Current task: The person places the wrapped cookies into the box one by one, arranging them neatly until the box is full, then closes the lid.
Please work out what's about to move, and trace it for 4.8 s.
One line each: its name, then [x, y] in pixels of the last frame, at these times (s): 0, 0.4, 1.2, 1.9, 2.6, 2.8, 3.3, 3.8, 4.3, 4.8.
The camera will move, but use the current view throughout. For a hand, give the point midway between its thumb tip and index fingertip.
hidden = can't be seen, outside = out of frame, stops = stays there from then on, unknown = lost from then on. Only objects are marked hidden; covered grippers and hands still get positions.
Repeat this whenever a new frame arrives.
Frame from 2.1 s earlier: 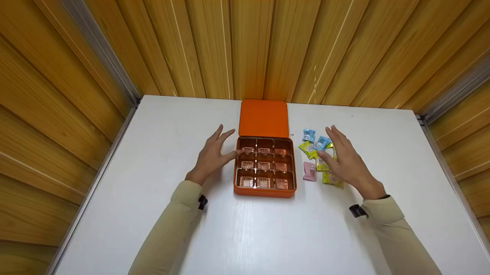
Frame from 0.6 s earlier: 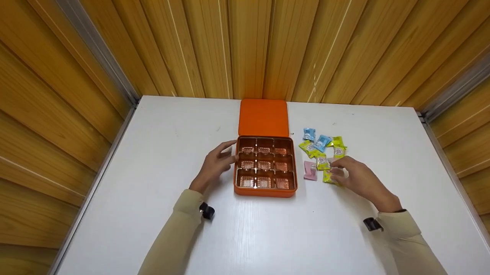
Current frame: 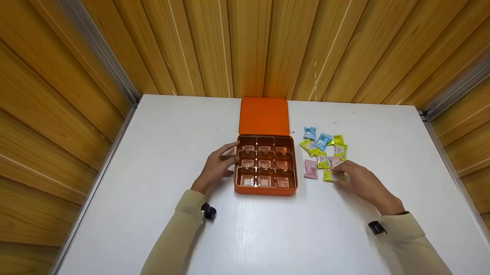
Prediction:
yellow-green wrapped cookie: [332, 176] [331, 177] [330, 178] [330, 177] [329, 172] [327, 169] [321, 165] [309, 160] [296, 157] [282, 157]
right hand: [338, 181] [336, 182] [336, 182] [335, 180] [332, 177] [331, 175] [326, 170] [316, 165] [303, 161] [288, 160]

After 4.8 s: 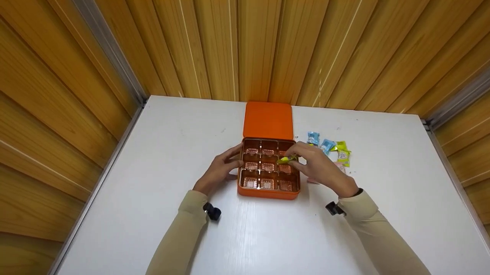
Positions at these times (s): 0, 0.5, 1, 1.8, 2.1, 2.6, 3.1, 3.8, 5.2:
yellow-green wrapped cookie: [286, 160] [270, 164] [258, 170] [248, 176] [247, 178] [248, 178] [248, 181] stops
right hand: [291, 164] [276, 168] [264, 173] [253, 179] [252, 181] [252, 180] [251, 182] [257, 178] [302, 162]

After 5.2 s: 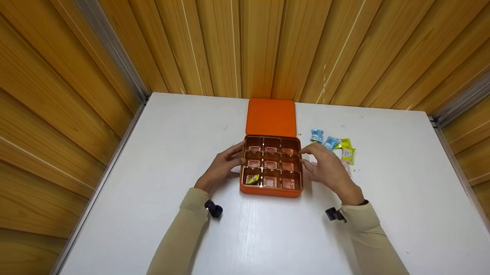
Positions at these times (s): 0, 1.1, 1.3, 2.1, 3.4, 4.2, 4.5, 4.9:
right hand: [305, 160] [321, 164] [320, 166] [318, 173] [323, 173] [321, 173] [320, 172] [320, 168]

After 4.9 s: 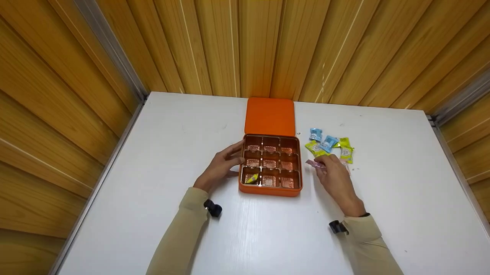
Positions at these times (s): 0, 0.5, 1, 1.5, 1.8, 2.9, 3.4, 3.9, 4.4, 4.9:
pink wrapped cookie: [315, 164] [312, 158] [306, 156] [298, 159] [292, 162] [276, 174] [272, 177] stops
right hand: [319, 167] [317, 161] [311, 160] [303, 163] [297, 166] [280, 179] [277, 181] stops

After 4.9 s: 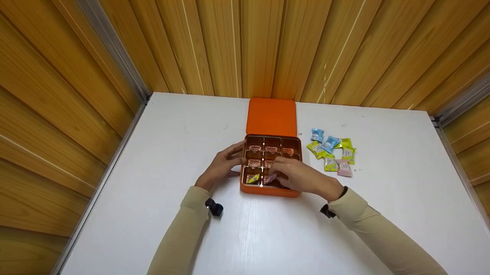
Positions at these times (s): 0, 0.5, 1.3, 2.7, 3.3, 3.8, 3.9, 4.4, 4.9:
right hand: [278, 181] [282, 178] [309, 163] [345, 169] [345, 171] [346, 170] [347, 171] [348, 173] [352, 172]

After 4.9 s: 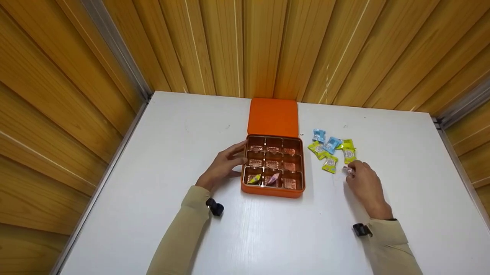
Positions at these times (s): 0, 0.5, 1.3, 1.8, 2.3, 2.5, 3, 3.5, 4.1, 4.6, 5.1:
pink wrapped cookie: [348, 170] [348, 168] [340, 163] [331, 161] [319, 162] [317, 163] [305, 167] [300, 171] [295, 179] stops
right hand: [353, 173] [353, 171] [344, 166] [333, 165] [323, 165] [319, 167] [306, 173] [301, 177] [297, 185] stops

